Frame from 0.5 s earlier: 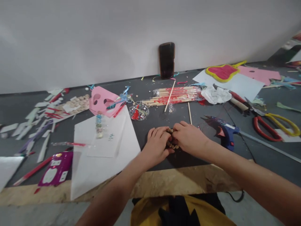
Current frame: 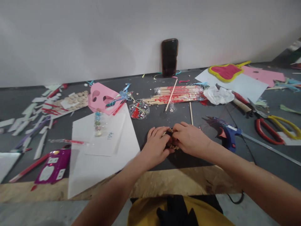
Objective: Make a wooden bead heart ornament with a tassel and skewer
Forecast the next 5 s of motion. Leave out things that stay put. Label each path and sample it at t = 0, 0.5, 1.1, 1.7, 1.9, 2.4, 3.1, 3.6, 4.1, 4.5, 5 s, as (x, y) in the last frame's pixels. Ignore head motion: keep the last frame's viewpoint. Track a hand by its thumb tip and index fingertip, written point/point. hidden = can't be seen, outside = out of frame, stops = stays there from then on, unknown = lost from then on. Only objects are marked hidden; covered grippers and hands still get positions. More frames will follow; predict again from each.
left hand: (172, 150)/(170, 144) (171, 149)/(170, 145) (171, 148)/(170, 144) (171, 148)/(172, 142) (172, 148)/(173, 140) (172, 149)/(171, 144) (173, 148)/(171, 144) (174, 149)/(172, 143) (181, 147)/(181, 145) (182, 148)/(178, 145) (175, 140)/(179, 139)
right hand: (174, 139)/(176, 140) (176, 142)/(177, 142) (177, 142)/(177, 143) (178, 139)/(174, 143) (178, 141)/(170, 142) (178, 142)/(174, 142) (180, 143)/(172, 145) (185, 146)/(183, 137) (196, 140)/(186, 132) (189, 143)/(181, 140) (187, 145)/(181, 139)

